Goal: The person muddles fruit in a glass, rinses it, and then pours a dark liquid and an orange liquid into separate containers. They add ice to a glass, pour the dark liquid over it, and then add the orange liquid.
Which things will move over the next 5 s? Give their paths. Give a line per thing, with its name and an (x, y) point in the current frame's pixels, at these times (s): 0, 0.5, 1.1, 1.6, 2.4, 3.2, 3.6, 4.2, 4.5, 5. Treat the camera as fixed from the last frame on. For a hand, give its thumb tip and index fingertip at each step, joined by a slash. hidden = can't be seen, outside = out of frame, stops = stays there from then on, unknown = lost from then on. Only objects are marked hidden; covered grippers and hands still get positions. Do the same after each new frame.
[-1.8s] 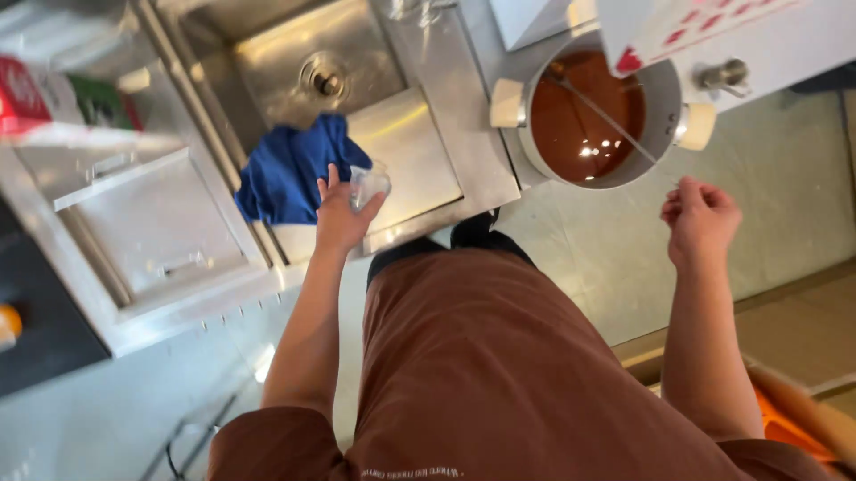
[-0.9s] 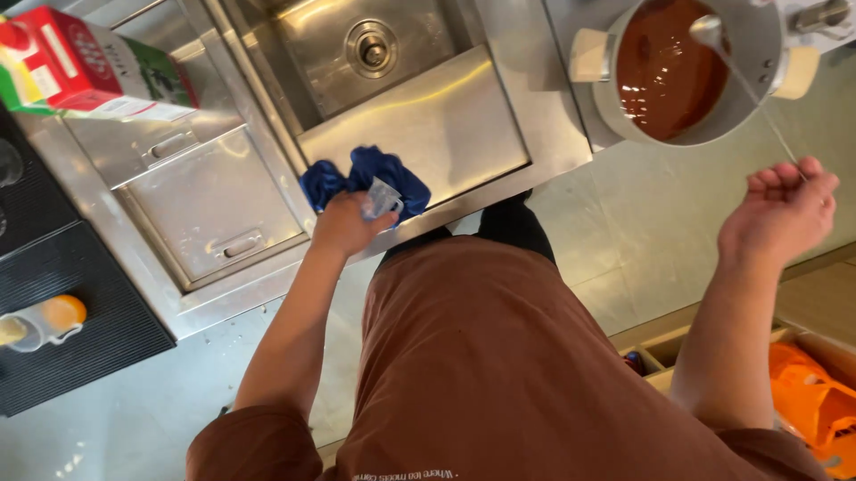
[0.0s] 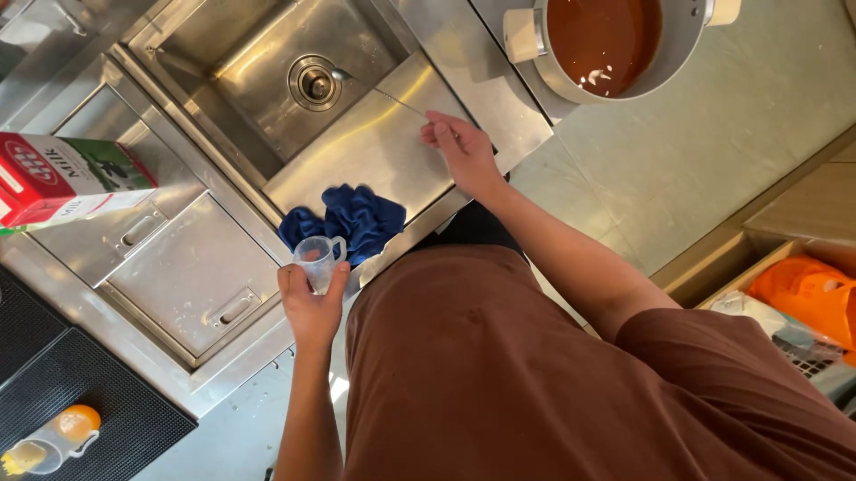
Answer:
small clear measuring cup: (316, 262) (333, 235) (351, 217) (484, 140) (488, 158) (314, 226) (236, 253) (219, 207) (208, 195) (209, 191)
long metal bar spoon: (391, 98) (395, 103) (271, 226) stops
grey pot with cream handles: (621, 27) (621, 27) (621, 27) (610, 29) (579, 61) (502, 90) (355, 66) (292, 54) stops
left hand: (347, 265)/(316, 257) (367, 238)/(333, 226) (383, 229)/(345, 213) (508, 155)/(484, 132) (519, 164)/(479, 149) (336, 240)/(306, 220) (264, 263)/(218, 252) (245, 225)/(195, 210) (236, 210)/(181, 197) (238, 204)/(181, 192)
right hand: (441, 125)/(431, 116) (437, 183)/(428, 165) (478, 168)/(473, 146) outside (649, 94)/(654, 104) (559, 160)/(565, 177) (417, 127)/(454, 139) (346, 66)/(380, 75) (346, 55)/(379, 61) (342, 41)/(373, 56)

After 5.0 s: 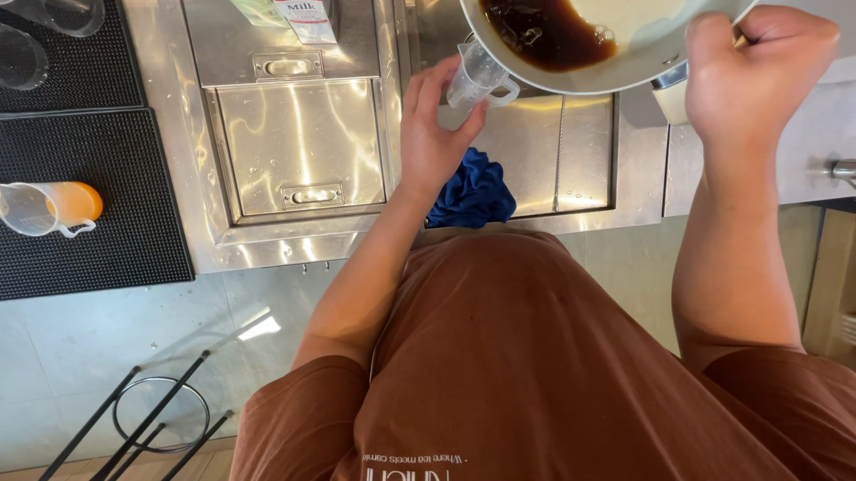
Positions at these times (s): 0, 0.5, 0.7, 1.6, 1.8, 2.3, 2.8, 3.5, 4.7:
small clear measuring cup: (476, 76) (481, 70) (484, 66) (497, 53) (498, 53) (501, 54) (502, 53) (502, 55) (494, 72)
grey pot with cream handles: (602, 21) (610, 20) (614, 20) (623, 17) (623, 17) (630, 17) (632, 17) (632, 23) (622, 35)
left hand: (480, 103)/(460, 60) (485, 97)/(463, 54) (488, 94)/(468, 52) (501, 83)/(481, 39) (504, 83)/(483, 37) (506, 81)/(485, 39) (509, 80)/(485, 36) (508, 83)/(488, 39) (496, 99)/(473, 60)
right hand: (715, 42)/(770, 70) (733, 26)/(781, 66) (739, 24)/(786, 63) outside/(795, 59) outside/(803, 62) outside/(807, 61) outside/(806, 62) outside/(781, 36) outside/(807, 74)

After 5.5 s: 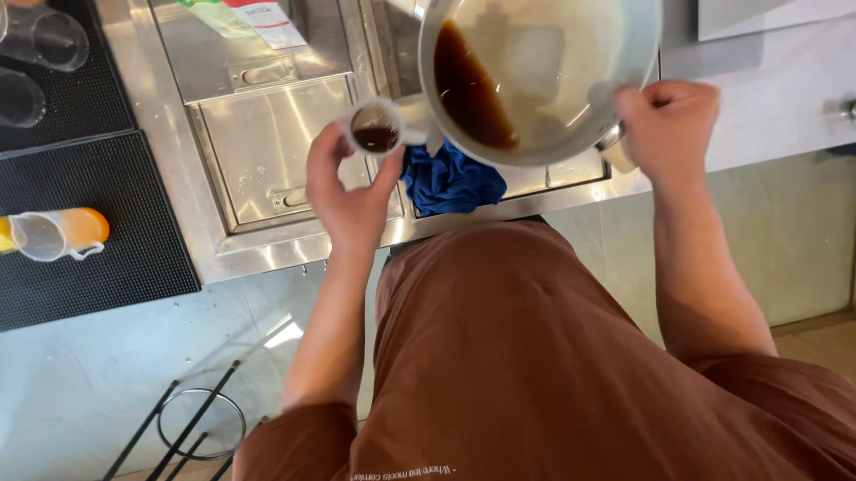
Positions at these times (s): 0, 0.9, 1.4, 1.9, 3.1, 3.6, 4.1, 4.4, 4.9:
small clear measuring cup: (374, 130) (483, 240) (433, 303) (261, 425) outside outside outside outside outside
grey pot with cream handles: (539, 60) (687, 124) (681, 108) (627, 175) stops
left hand: (395, 146)/(349, 125) (510, 249)/(467, 239) (452, 318)/(407, 316) (273, 441)/(222, 453) outside outside outside outside outside
right hand: (624, 104)/(654, 133) (740, 174)/(770, 192) (738, 139)/(750, 148) (407, 313)/(394, 269) outside outside outside outside outside

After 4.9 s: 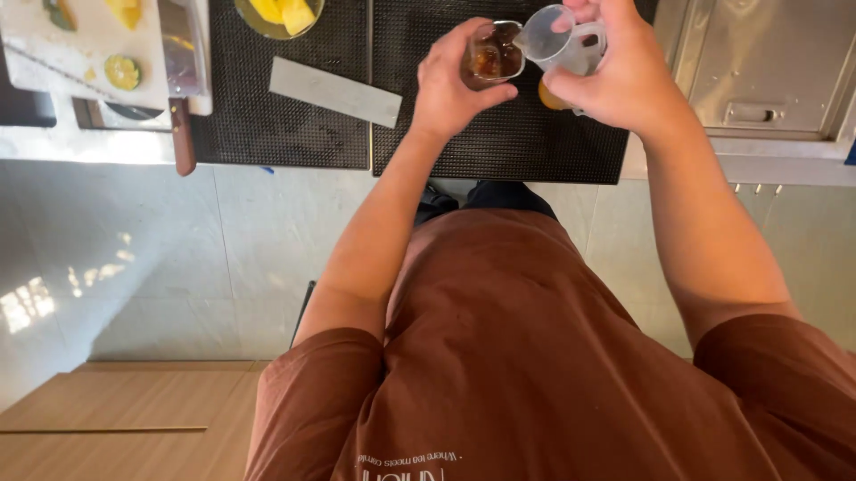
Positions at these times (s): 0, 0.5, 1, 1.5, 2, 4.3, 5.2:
blue cloth: (851, 151) (851, 151) (851, 151) (851, 151) outside outside outside
small clear measuring cup: (559, 39) (696, 30) (643, 42) (644, 35) stops
tall drinking glass with fruit: (492, 56) (474, 18) outside (493, 69) (476, 71) (501, 74) (477, 68)
left hand: (512, 94)/(483, 23) (504, 20)/outside (524, 14)/outside (527, 85)/(495, 42) (512, 98)/(468, 59) (564, 193)/(543, 191) (515, 69)/(488, 53)
right hand: (560, 74)/(570, 19) (666, 53)/(718, 9) (619, 63)/(659, 32) (697, 119)/(722, 89) outside unknown

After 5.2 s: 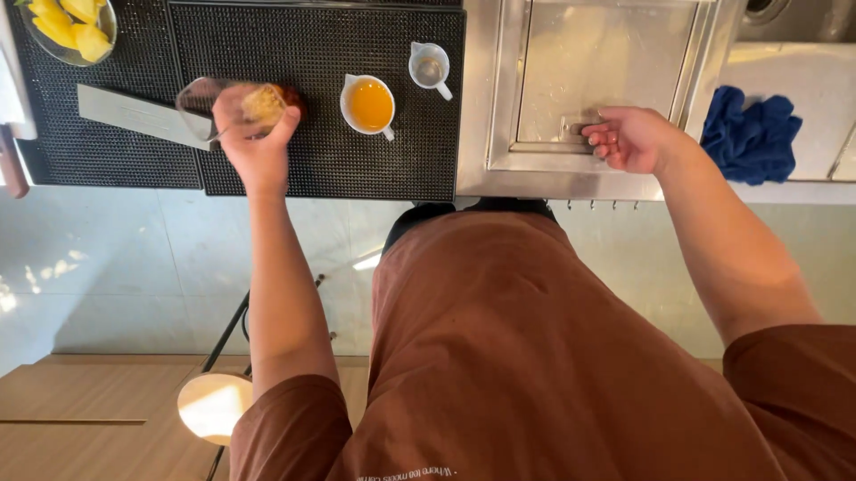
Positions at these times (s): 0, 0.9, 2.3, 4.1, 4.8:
long metal bar spoon: (843, 150) hidden hidden outside outside
tall drinking glass with fruit: (243, 110) (360, 158) (645, 178) outside outside
steel sliding ice bin lid: (605, 73) (612, 23) (594, 65) stops
left hand: (296, 106)/(257, 93) (406, 173)/(346, 122) (689, 227)/(676, 153) outside outside
right hand: (597, 113)/(587, 133) (597, 53)/(596, 46) (772, 219)/(765, 215) outside outside

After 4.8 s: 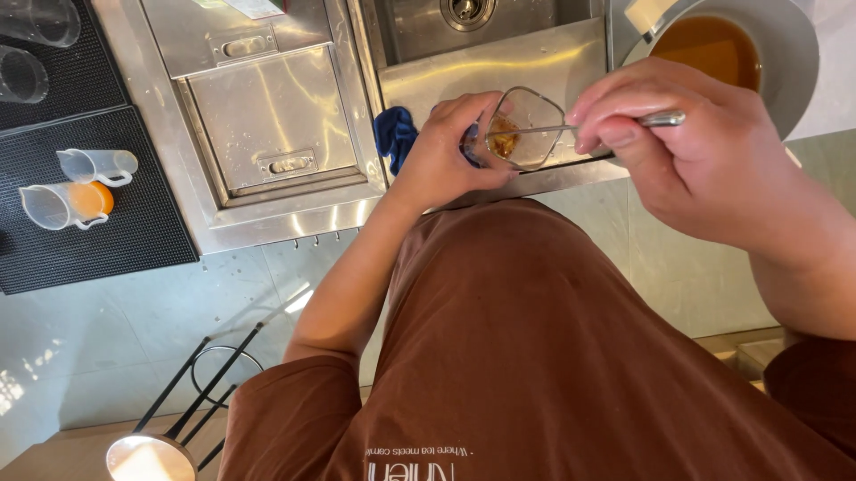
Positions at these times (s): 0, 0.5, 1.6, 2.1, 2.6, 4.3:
long metal bar spoon: (588, 126) (606, 118) (615, 162) (624, 156) (629, 166) hidden
tall drinking glass with fruit: (514, 131) (531, 132) (541, 151) (544, 147) (550, 142) (530, 164)
left hand: (512, 176)/(505, 113) (514, 167)/(518, 105) (545, 157)/(532, 103) (544, 147)/(531, 99) (549, 140)/(534, 93) (547, 170)/(523, 97)
right hand: (604, 113)/(589, 136) (654, 103)/(630, 120) (654, 165)/(633, 180) (659, 177)/(638, 175) (658, 179)/(639, 187) unknown

